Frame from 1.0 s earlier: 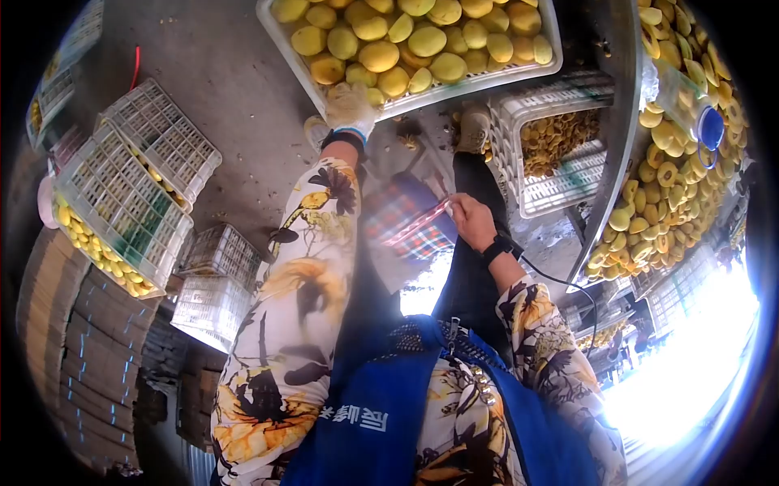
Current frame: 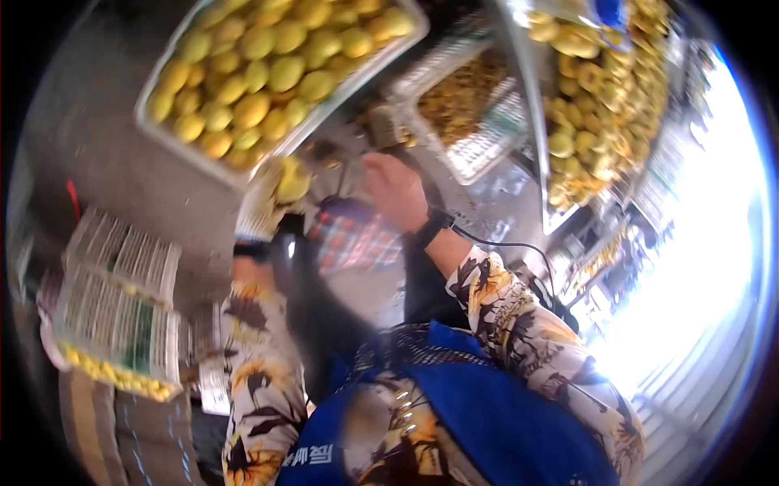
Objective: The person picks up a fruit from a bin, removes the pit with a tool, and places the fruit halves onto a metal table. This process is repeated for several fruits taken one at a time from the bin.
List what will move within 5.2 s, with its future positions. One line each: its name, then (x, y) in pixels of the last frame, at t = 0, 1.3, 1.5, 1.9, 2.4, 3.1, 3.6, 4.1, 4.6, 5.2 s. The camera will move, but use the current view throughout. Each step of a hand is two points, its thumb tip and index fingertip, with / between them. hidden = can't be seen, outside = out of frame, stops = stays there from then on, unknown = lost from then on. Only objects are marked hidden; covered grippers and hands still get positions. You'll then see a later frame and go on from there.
yellow peach: (291, 181) (407, 161) (430, 163) (420, 173) (440, 178) (433, 166) (408, 183) (402, 188) (403, 194) (407, 170)
small metal pitting tool: hidden (575, 99) (511, 151) (468, 173) (468, 181) (509, 149) (450, 182) (445, 184) (444, 190) (419, 162)
left hand: (272, 163)/(282, 159) (391, 125)/(400, 132) (424, 126)/(427, 133) (416, 152)/(414, 147) (449, 149)/(444, 149) (424, 124)/(433, 136) (404, 146)/(411, 155) (403, 146)/(408, 150) (405, 151)/(410, 157) (394, 133)/(397, 138)
right hand: (378, 171)/(377, 159) (559, 99)/(564, 93) (520, 167)/(514, 139) (477, 195)/(474, 163) (481, 200)/(475, 169) (507, 168)/(499, 151) (461, 200)/(458, 166) (461, 198)/(453, 163) (461, 202)/(452, 168) (449, 177)/(452, 164)

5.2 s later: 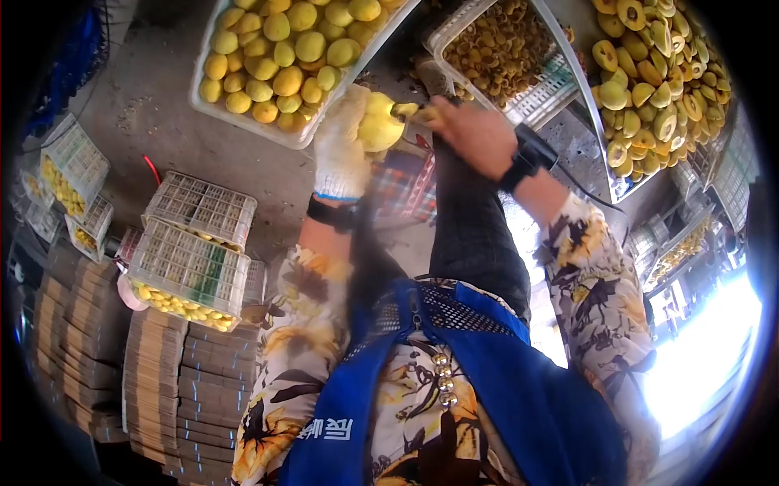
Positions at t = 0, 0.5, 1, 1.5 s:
yellow peach: (379, 123) (315, 127) (298, 122) (297, 118)
small metal pitting tool: (415, 113) (575, 41) (581, 35) hidden
left hand: (353, 92)/(369, 95) (296, 111)/(305, 109) (302, 120)/(301, 109) (306, 123)/(298, 117)
right hand: (448, 126)/(454, 113) (569, 64)/(574, 51) (583, 50)/(587, 39) (584, 48)/(586, 36)

